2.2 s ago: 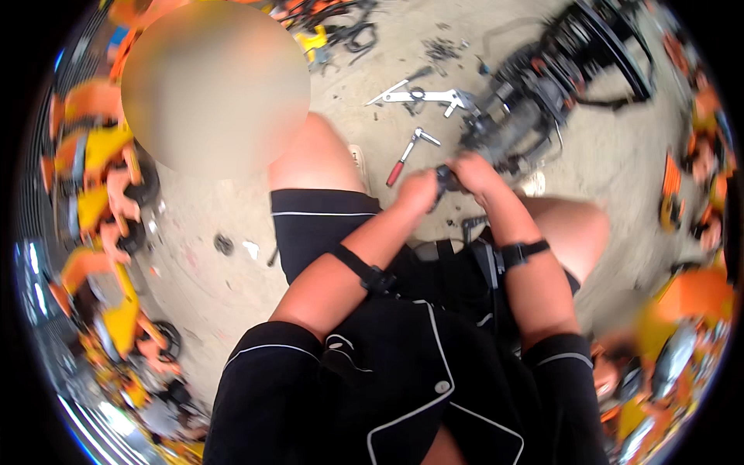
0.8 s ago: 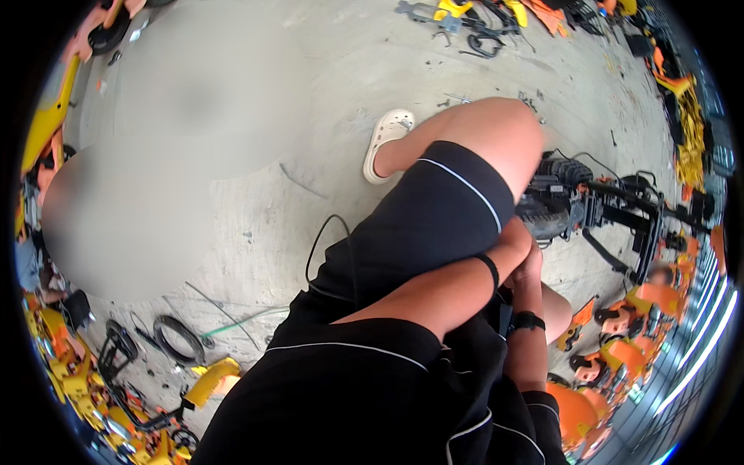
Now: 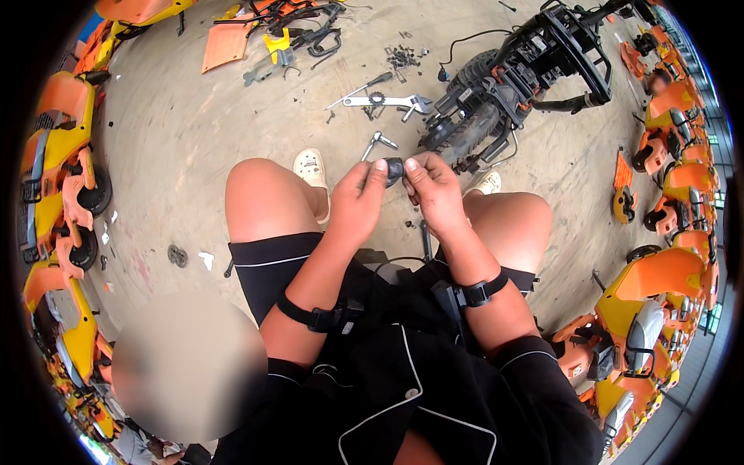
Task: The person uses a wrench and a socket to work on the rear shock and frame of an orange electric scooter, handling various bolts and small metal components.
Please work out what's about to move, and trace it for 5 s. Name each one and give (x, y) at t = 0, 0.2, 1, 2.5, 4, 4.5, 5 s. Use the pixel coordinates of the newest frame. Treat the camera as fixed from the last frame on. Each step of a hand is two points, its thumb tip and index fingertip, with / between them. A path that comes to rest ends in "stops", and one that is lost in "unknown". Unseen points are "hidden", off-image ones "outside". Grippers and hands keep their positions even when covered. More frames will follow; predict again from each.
black coil-spring shock absorber: (394, 171) (385, 178) (381, 181) (380, 168) (380, 172) (381, 173) (374, 174)
left hand: (380, 164)/(383, 182) (367, 166)/(375, 188) (364, 165)/(372, 182) (578, 315)/(550, 329) (561, 338)/(536, 349) (483, 216)/(473, 248) (569, 341)/(524, 348)
right hand: (409, 161)/(404, 171) (406, 164)/(396, 170) (366, 206)/(378, 180) (370, 188)/(386, 172) (374, 192)/(390, 177) (378, 189)/(391, 176) (366, 193)/(382, 181)

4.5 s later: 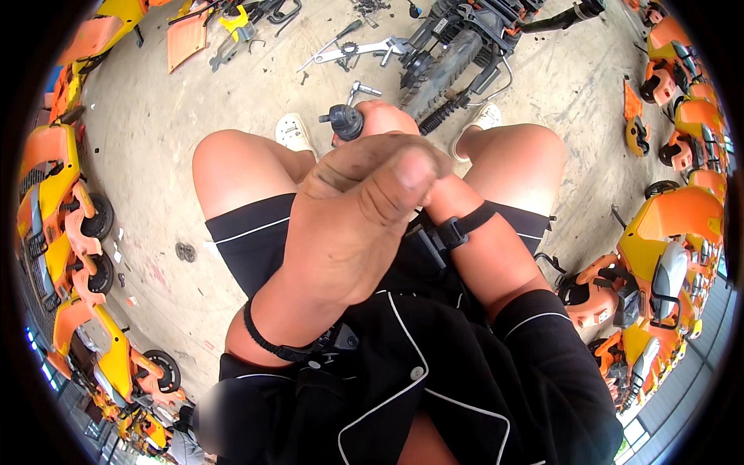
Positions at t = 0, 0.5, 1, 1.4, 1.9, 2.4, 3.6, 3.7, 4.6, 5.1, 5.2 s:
black coil-spring shock absorber: (346, 122) (341, 125) (342, 124) (347, 122) (357, 115) (367, 108) (360, 117) (359, 119) (363, 128) (397, 144) (393, 138)
dark bolt with large washer: (325, 119) (320, 120) (321, 120) (327, 123) (335, 113) (345, 103) hidden hidden (368, 114) (341, 97) (358, 98)
left hand: (410, 143)/(421, 195) (555, 414)/(492, 371) (536, 337)/(499, 335) (353, 135)/(387, 179) (346, 105)/(371, 111) (335, 97)/(335, 86) (370, 126)/(344, 103) (368, 127)/(349, 96) (376, 126)/(368, 103) (360, 108)/(347, 87) (372, 112)/(362, 87)
right hand: (345, 140)/(361, 123) (335, 147)/(353, 130) (341, 147)/(358, 130) (344, 142)/(364, 127) (343, 144)/(362, 130) (360, 129)/(377, 115) (365, 136)/(382, 130) (364, 138)/(381, 133) (363, 158)/(375, 150) (386, 162)/(396, 143) (382, 155)/(394, 136)

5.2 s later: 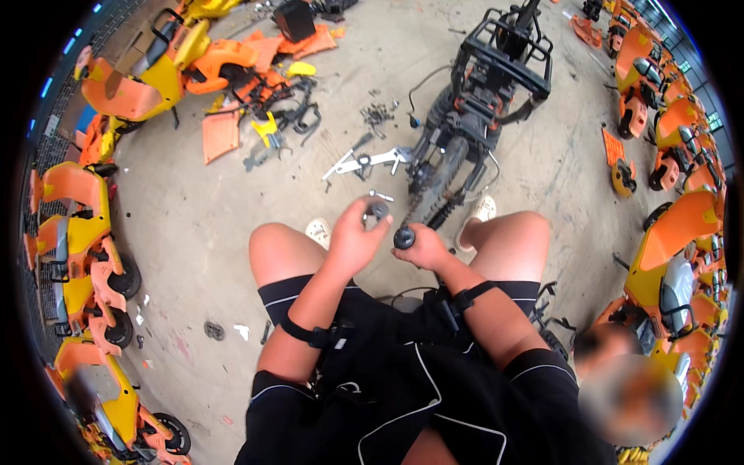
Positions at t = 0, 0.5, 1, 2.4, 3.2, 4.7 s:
black coil-spring shock absorber: (403, 238) (393, 212) (382, 217) (377, 229) (359, 242) (366, 239)
dark bolt with large washer: (377, 212) (363, 199) (335, 212) (281, 236) (269, 263) (276, 262)
left hand: (387, 222)/(378, 204) (377, 205)/(369, 194) (342, 209)/(336, 208) (290, 240)/(276, 235) (255, 259)/(259, 246) (276, 264)/(278, 245)
right hand: (396, 252)/(404, 236) (386, 228)/(396, 217) (369, 227)/(383, 214) (366, 241)/(361, 228) (357, 253)/(352, 243) (363, 244)/(359, 237)

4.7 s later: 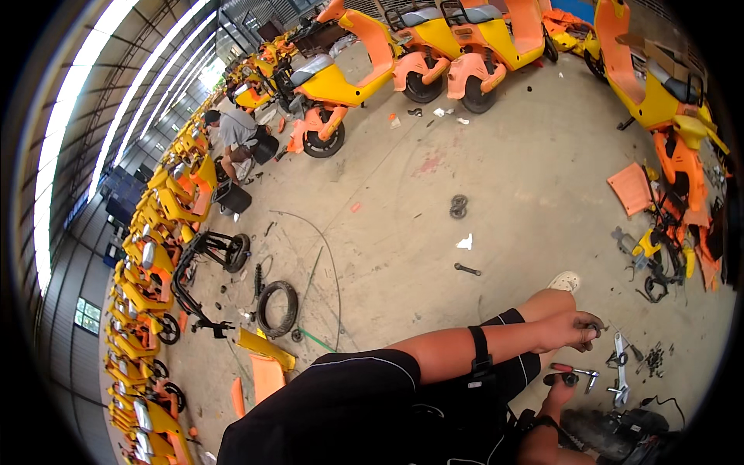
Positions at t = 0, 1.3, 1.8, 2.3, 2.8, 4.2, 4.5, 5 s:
black coil-spring shock absorber: (563, 379) (597, 399) (596, 429) (586, 421) (589, 414) (572, 357) (599, 358) (599, 358)
dark bolt with large washer: (591, 330) hidden (606, 403) (598, 392) (602, 385) (638, 317) (650, 317) (660, 384)
left hand: (594, 335)/(601, 329) (591, 391)/(596, 384) (605, 413)/(609, 408) (601, 401)/(601, 398) (602, 394)/(605, 389) (640, 323)/(640, 319) (654, 323)/(652, 323) (669, 366)/(661, 379)
right hand: (559, 376)/(565, 372) (592, 389)/(597, 390) (589, 425)/(604, 426) (579, 421)/(593, 421) (581, 414)/(594, 415) (586, 351)/(579, 363) (589, 374)/(586, 372) (646, 419)/(647, 409)

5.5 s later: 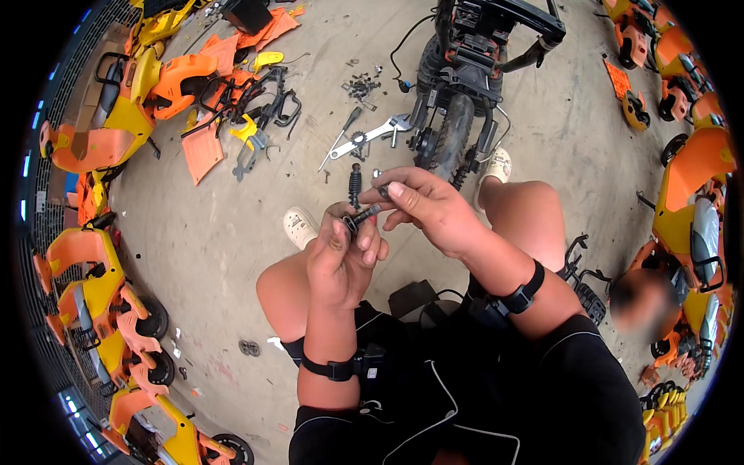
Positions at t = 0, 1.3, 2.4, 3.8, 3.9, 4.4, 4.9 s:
left hand: (330, 221)/(353, 210) (329, 207)/(348, 199) (339, 204)/(353, 197) (338, 202)/(355, 196) (338, 202)/(355, 198) (340, 202)/(359, 197) (334, 204)/(353, 197)
right hand: (395, 184)/(377, 182) (381, 200)/(373, 184) (382, 180)/(379, 194) (390, 168)/(391, 198) (387, 176)/(387, 197) (385, 183)/(390, 200) (384, 211)/(373, 193)

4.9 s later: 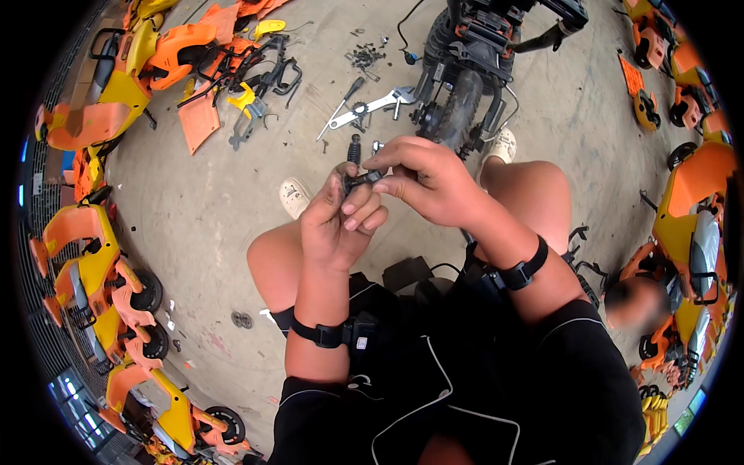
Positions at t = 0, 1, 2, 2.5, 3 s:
dark bolt with large washer: (360, 180) (392, 194) hidden hidden hidden
small metal nut: (374, 176) (405, 192) hidden hidden hidden
left hand: (329, 179)/(350, 172) (393, 202)/(387, 189) (402, 228)/(393, 197) (403, 227)/(396, 195) (355, 190)/(340, 174)
right hand: (382, 188)/(372, 168) (412, 175)/(414, 196) (386, 182)/(397, 180) (420, 221)/(425, 218) (467, 198)/(468, 209)

